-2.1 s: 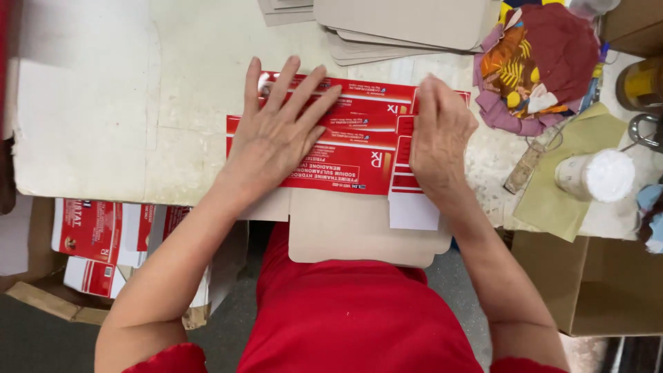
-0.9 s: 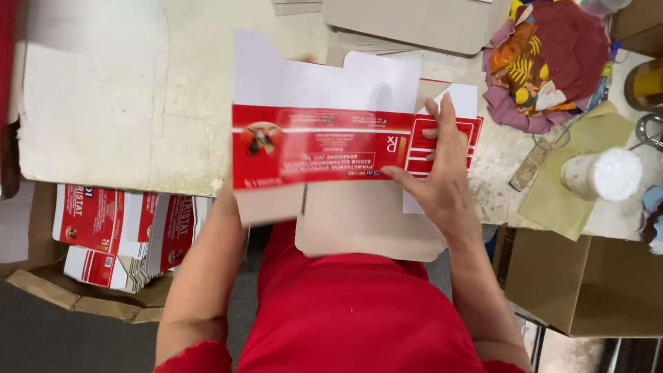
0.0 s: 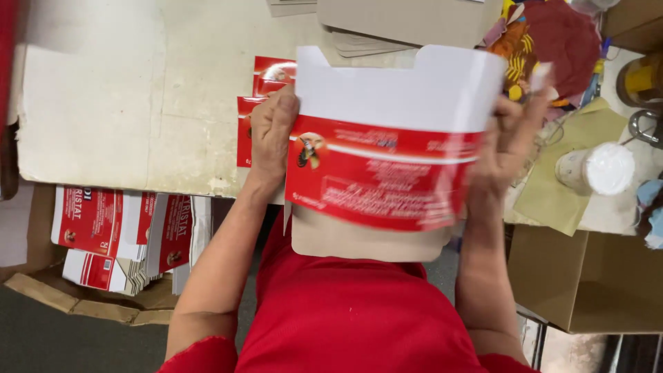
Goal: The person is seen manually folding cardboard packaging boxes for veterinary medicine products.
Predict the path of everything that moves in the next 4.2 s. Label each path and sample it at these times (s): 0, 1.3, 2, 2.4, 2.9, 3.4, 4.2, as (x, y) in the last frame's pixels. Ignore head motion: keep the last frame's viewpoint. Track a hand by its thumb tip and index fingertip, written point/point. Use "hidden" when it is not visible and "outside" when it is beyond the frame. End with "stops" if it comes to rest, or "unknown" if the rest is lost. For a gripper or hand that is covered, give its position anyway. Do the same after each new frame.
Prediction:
red and white medicine carton: (383, 161) (374, 142) (365, 142) (374, 145) (377, 146) (370, 155) (376, 188)
left hand: (287, 94)/(297, 121) (348, 158)/(303, 85) (345, 155)/(298, 91) (345, 154)/(302, 89) (346, 153)/(298, 118) (349, 157)/(329, 101) (407, 175)/(388, 155)
right hand: (492, 113)/(546, 84) (598, 165)/(622, 128) (498, 105)/(491, 88) (519, 115)/(515, 111) (334, 89)/(299, 72) (451, 123)/(510, 85) (430, 192)/(458, 95)

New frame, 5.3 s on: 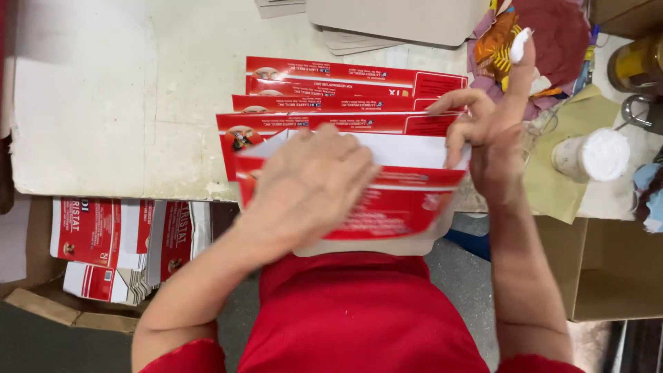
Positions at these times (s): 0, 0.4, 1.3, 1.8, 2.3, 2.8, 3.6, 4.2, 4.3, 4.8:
stack of folded red cartons: (347, 95) (362, 106) (349, 128) (369, 126) (370, 119) (369, 121) (375, 130) (372, 132) (370, 132) (377, 134)
red and white medicine carton: (352, 192) (345, 168) (334, 180) (349, 184) (346, 177) (351, 184) (358, 196) stops
multicolored cloth rag: (530, 54) (530, 54) (451, 139) (518, 68) (499, 64) (503, 52) (562, 71) (485, 120) (479, 125) (560, 91)
left hand: (373, 166)/(357, 161) (337, 127)/(344, 84) (366, 146)/(354, 121) (364, 158)/(352, 130) (360, 188)/(384, 124) (374, 185)/(399, 144) (361, 206)/(405, 166) (365, 210)/(397, 180) (361, 208)/(396, 179) (362, 204)/(396, 175)
right hand: (519, 105)/(532, 39) (484, 90)/(561, 49) (438, 132)/(430, 71) (549, 99)/(605, 30) (505, 153)/(534, 100) (488, 65)/(515, 17) (547, 97)/(569, 50) (455, 175)/(429, 106) (458, 177)/(443, 105) (543, 111)/(607, 57)

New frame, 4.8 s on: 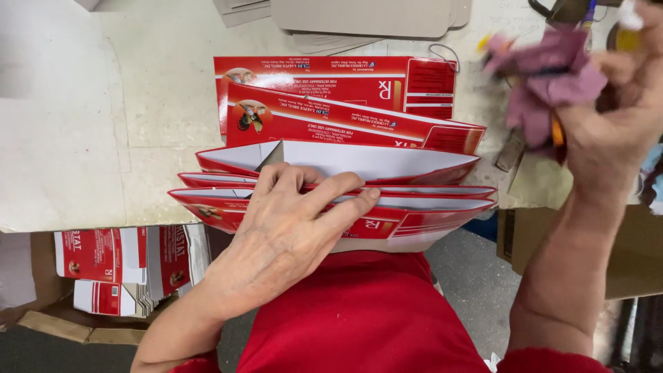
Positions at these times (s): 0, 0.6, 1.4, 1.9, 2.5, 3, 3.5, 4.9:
stack of folded red cartons: (337, 155) (330, 159) (333, 170) (286, 132) (246, 117) (244, 115) (226, 114) (233, 108)
multicolored cloth rag: (547, 83) (522, 48) (522, 48) (522, 48) (522, 48) (522, 48) (616, 7) (581, 42)
left hand: (340, 220)/(369, 190) (341, 215)/(356, 160) (346, 199)/(323, 118) (263, 166)/(235, 92) (268, 170)/(215, 28) (280, 185)/(262, 35) (266, 192)/(271, 77) (264, 153)/(283, 44)
right hand: (538, 100)/(606, 35) (443, 91)/(442, 8) (496, 203)/(476, 86) (525, 47)/outside (479, 92)/(483, 63) (589, 11)/(594, 3) (591, 12)/outside outside

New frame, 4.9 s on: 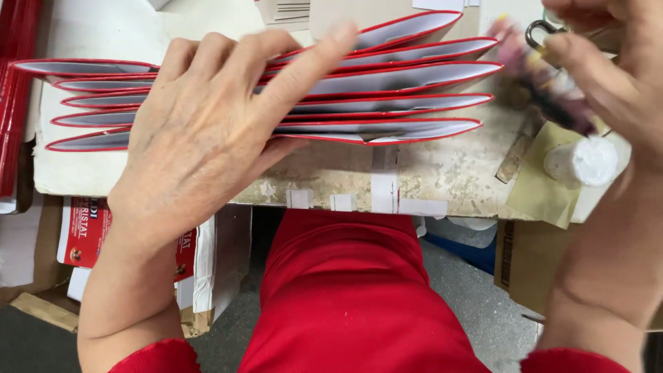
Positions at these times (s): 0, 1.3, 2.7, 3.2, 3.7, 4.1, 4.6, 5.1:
stack of folded red cartons: (280, 98) (303, 116) hidden (410, 98) (441, 102) (446, 103) (422, 94) (418, 125)
multicolored cloth rag: (544, 81) (481, 158) (491, 56) (84, 90) (303, 91) (311, 78) (112, 103) (98, 92)
left hand: (293, 144)/(332, 50) (197, 157)/(75, 53) (442, 33)/(441, 24) (40, 25)/(47, 35) (320, 110)/(281, 91) (268, 84)/(276, 71) (148, 64)/(156, 70) (289, 129)/(268, 38)
right hand: (551, 51)/(571, 11) (430, 152)/(497, 10) unknown

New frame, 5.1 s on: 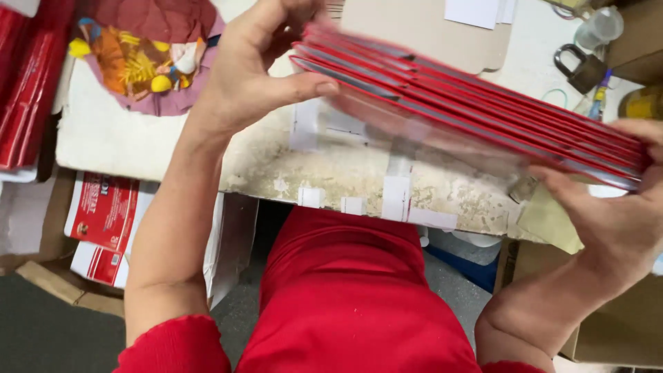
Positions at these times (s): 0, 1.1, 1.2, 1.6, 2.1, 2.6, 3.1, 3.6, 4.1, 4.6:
stack of folded red cartons: (466, 109) (381, 146) (375, 151) (365, 148) (356, 148) (281, 100) stops
red and white medicine carton: (425, 31) (425, 31) (425, 31) (425, 31) (417, 27) (364, 112) (348, 150) (381, 161) (351, 148) (375, 151)
left hand: (331, 107)/(319, 15) (296, 116)/(248, 43) (301, 112)/(268, 47) (380, 140)/(374, 98) (379, 142)/(379, 96) (245, 101)/(262, 67) (250, 93)/(283, 61) (296, 109)/(298, 139) (267, 117)/(277, 106) (347, 173)/(300, 104)
right hand: (538, 171)/(598, 131) (456, 133)/(525, 88) (451, 131)/(516, 86) (460, 74)/(510, 26) outside (492, 163)/(564, 105) (450, 96)/(478, 51) (492, 124)/(540, 96) (418, 149)/(503, 93) (441, 142)/(511, 95)

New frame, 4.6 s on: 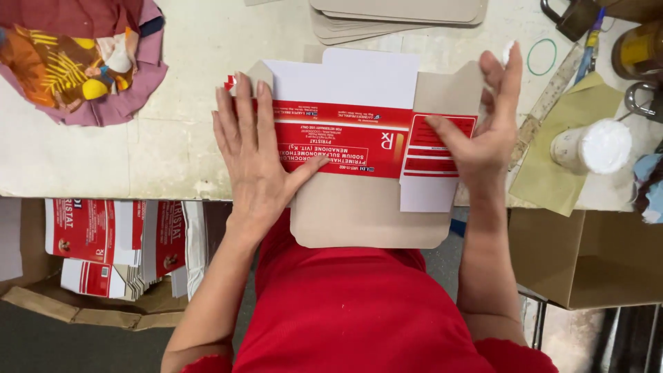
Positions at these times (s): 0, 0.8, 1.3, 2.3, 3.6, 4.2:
stack of folded red cartons: (233, 85) (233, 85) (233, 85) (233, 85) (233, 85) (335, 103)
red and white medicine carton: (352, 143) (354, 139) (370, 139) (356, 174) (343, 181) (350, 155)
left hand: (328, 161)/(264, 90) (331, 156)/(271, 89) (333, 154)/(283, 126) (356, 101)/(367, 58) (322, 149)/(318, 155) (313, 113)/(313, 74)
right hand: (429, 118)/(507, 56) (500, 99)/(475, 84) (323, 104)/(278, 74) (414, 175)/(473, 93) (490, 89)/(533, 44) unknown

